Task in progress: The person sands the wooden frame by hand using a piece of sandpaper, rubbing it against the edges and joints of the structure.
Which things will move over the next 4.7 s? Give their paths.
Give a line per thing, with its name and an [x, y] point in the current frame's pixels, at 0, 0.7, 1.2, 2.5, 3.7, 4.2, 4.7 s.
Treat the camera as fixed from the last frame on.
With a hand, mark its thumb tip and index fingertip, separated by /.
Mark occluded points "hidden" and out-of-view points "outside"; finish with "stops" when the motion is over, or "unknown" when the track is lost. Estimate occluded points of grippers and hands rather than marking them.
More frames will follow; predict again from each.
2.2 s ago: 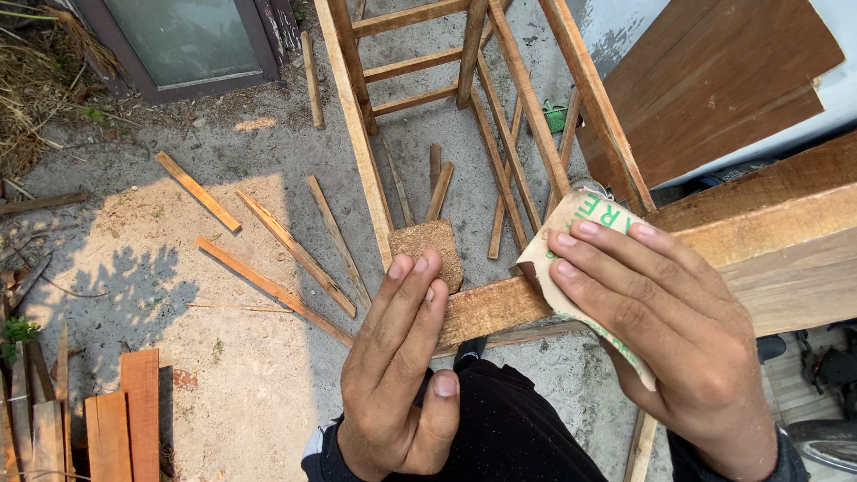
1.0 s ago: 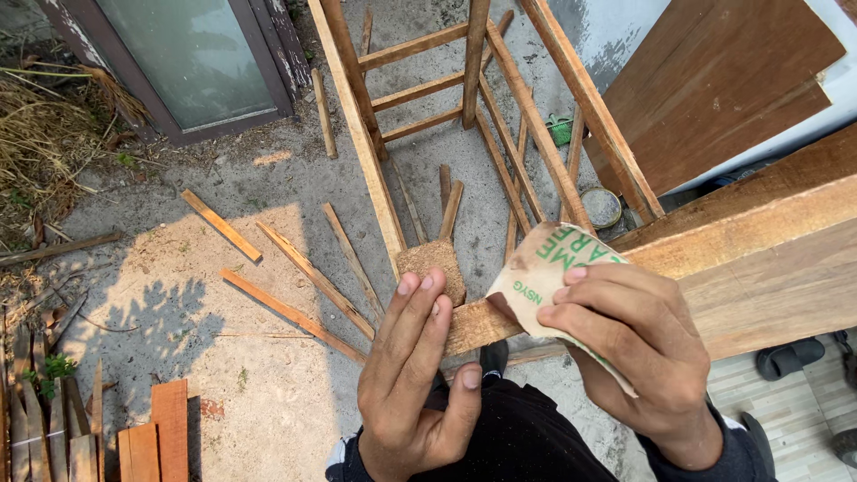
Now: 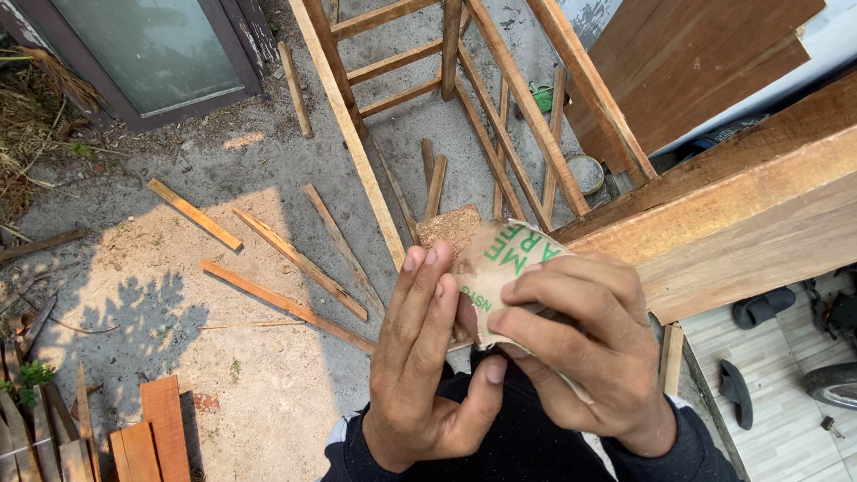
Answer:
folded sandpaper with green-printed backing: [506, 276] [484, 300] [477, 307] [487, 290] [612, 248] [565, 262] [624, 237]
left hand: [490, 356]/[448, 280] [470, 329]/[420, 269] [475, 337]/[402, 271] [485, 331]/[439, 266] [510, 333]/[471, 287] [521, 324]/[462, 259] [530, 321]/[466, 248]
right hand: [501, 339]/[509, 315] [488, 366]/[481, 345] [498, 363]/[498, 338] [475, 371]/[477, 344] [585, 297]/[587, 285] [548, 321]/[548, 306] [575, 286]/[574, 260]

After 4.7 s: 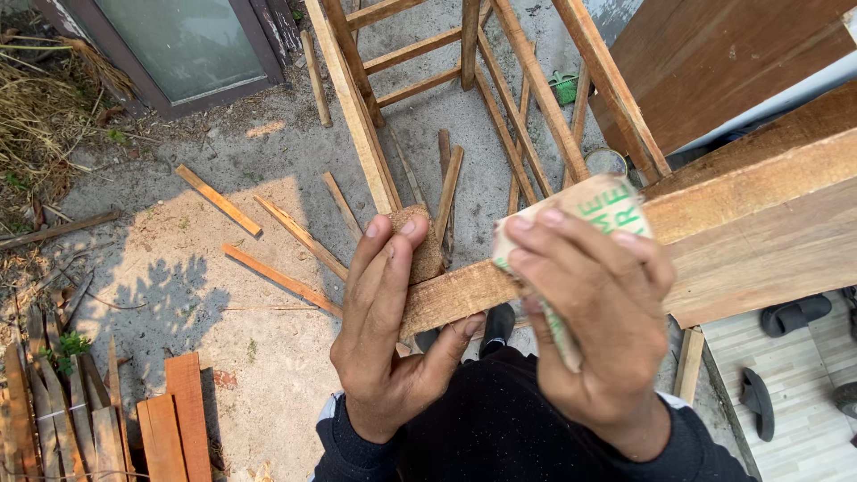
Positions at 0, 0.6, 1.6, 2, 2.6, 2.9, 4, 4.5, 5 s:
folded sandpaper with green-printed backing: [576, 230] [618, 245] [468, 298] [483, 290] [590, 274] [555, 277] [545, 241] [589, 240] [681, 178]
left hand: [486, 317]/[406, 245] [487, 332]/[414, 258] [385, 394]/[433, 236] [407, 363]/[428, 250] [360, 346]/[378, 265] [354, 337]/[368, 260] [444, 268]/[430, 237] [516, 273]/[500, 227] [527, 232]/[520, 215]
right hand: [526, 281]/[523, 255] [595, 267]/[596, 247] [456, 332]/[476, 314] [484, 327]/[502, 309] [571, 294]/[583, 271] [542, 293]/[553, 279] [546, 253]/[557, 229] [597, 237]/[608, 218] [698, 179]/[731, 138]

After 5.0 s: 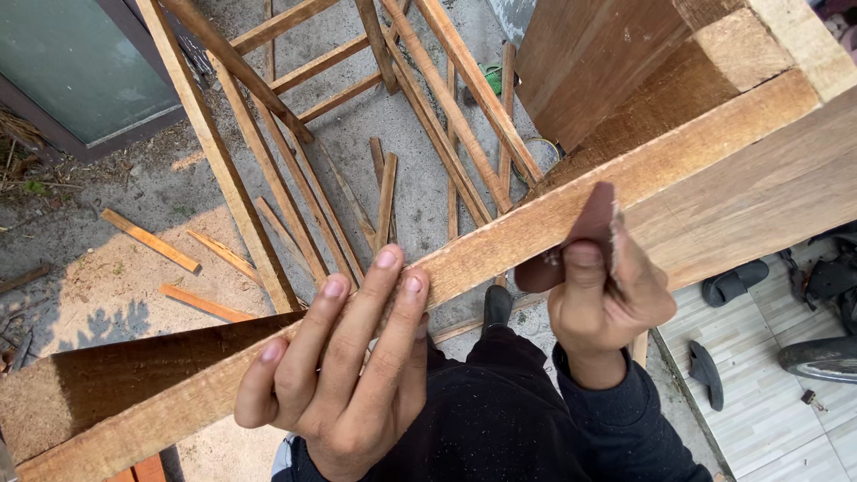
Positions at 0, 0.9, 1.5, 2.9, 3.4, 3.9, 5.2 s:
folded sandpaper with green-printed backing: [581, 238] [616, 260] [763, 239] [665, 258] [685, 236] [807, 217] [636, 264]
left hand: [420, 304]/[414, 287] [564, 336]/[533, 286] [556, 335]/[560, 307] [517, 368]/[495, 308] [449, 387]/[411, 334] [459, 371]/[418, 320] [367, 386]/[344, 358]
right hand: [597, 239]/[623, 202] [608, 279]/[619, 259] [736, 254]/[741, 227] [603, 324]/[592, 264] [618, 305]/[607, 240] [776, 252]/[781, 188] [645, 299]/[627, 257]

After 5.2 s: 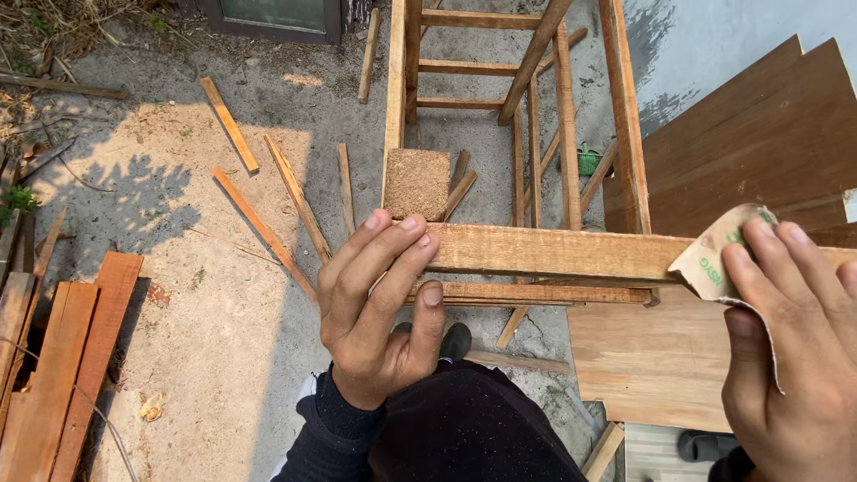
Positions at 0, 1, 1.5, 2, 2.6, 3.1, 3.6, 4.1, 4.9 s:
folded sandpaper with green-printed backing: [723, 257] [556, 309] [453, 316] [447, 318] [433, 308] [424, 252] [414, 209] [702, 221] [681, 207]
left hand: [437, 281]/[433, 244] [441, 311]/[445, 271] [390, 338]/[415, 295] [351, 322]/[366, 296] [315, 307]/[350, 287] [339, 301]/[345, 260] [296, 315]/[315, 311] [510, 262]/[489, 185] [514, 243]/[480, 191]
right hand: [716, 292]/[720, 248] [516, 313]/[544, 297] [429, 330]/[456, 297] [433, 334]/[452, 304] [405, 320]/[427, 276] [396, 303]/[403, 246] [395, 268]/[370, 216] [694, 265]/[706, 203] [640, 236]/[643, 195]

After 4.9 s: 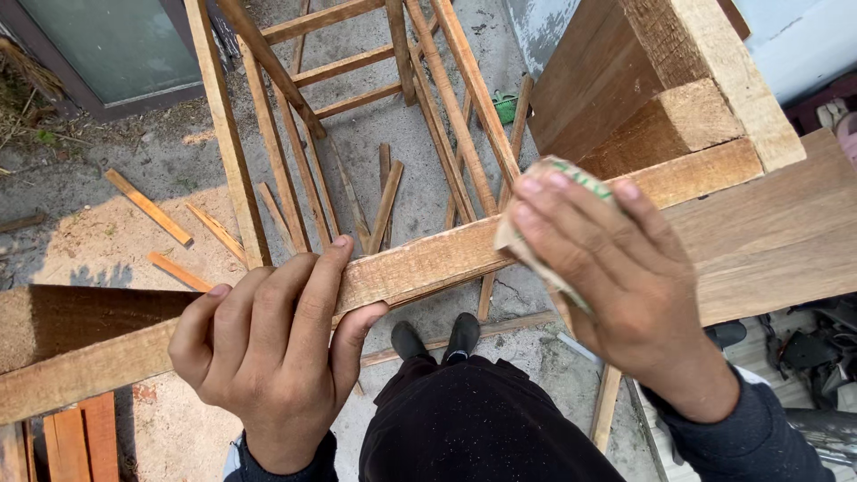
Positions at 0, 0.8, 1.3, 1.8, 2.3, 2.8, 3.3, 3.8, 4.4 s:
folded sandpaper with green-printed backing: [552, 217] [464, 228] [516, 219] [606, 171] [623, 220] [711, 254] [632, 284] [596, 361] [526, 335]
left hand: [384, 298]/[336, 252] [389, 296]/[349, 247] [387, 297]/[353, 247] [384, 324]/[362, 268] [469, 322]/[447, 256] [466, 301]/[475, 291] [466, 334]/[473, 328] [355, 392]/[354, 379] [311, 378]/[317, 359]
right hand: [524, 255]/[504, 216] [475, 266]/[453, 227] [523, 248]/[505, 207] [583, 210]/[578, 191] [563, 240]/[574, 214] [637, 281]/[658, 245] [620, 290]/[653, 261] [560, 364]/[575, 337] [490, 332]/[496, 314]

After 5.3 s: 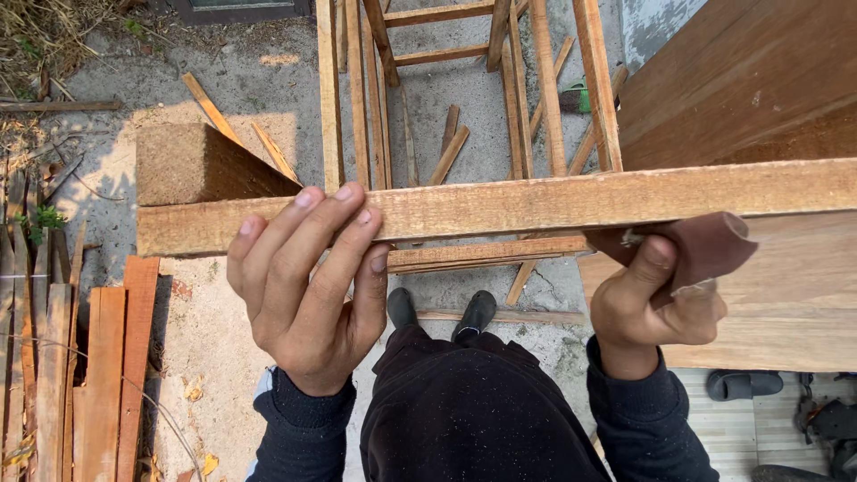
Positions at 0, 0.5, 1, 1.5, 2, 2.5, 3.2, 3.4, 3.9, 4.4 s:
folded sandpaper with green-printed backing: [690, 246] [672, 257] [639, 264] [559, 287] [507, 286] [453, 221] [564, 176] [495, 216] [489, 249] [578, 182]
left hand: [379, 237]/[371, 217] [394, 255]/[401, 241] [405, 268]/[408, 256] [353, 314]/[369, 272] [356, 314]/[367, 277] [382, 317]/[386, 290] [441, 270]/[406, 196] [377, 299]/[372, 163] [302, 339]/[396, 177] [383, 255]/[385, 204]
right hand: [641, 238]/[637, 222] [629, 242]/[631, 224] [597, 259]/[609, 233] [527, 273]/[536, 265] [445, 289]/[445, 268] [454, 263]/[453, 207] [530, 229]/[542, 158] [438, 268]/[448, 190] [454, 303]/[459, 254] [533, 223]/[538, 173]

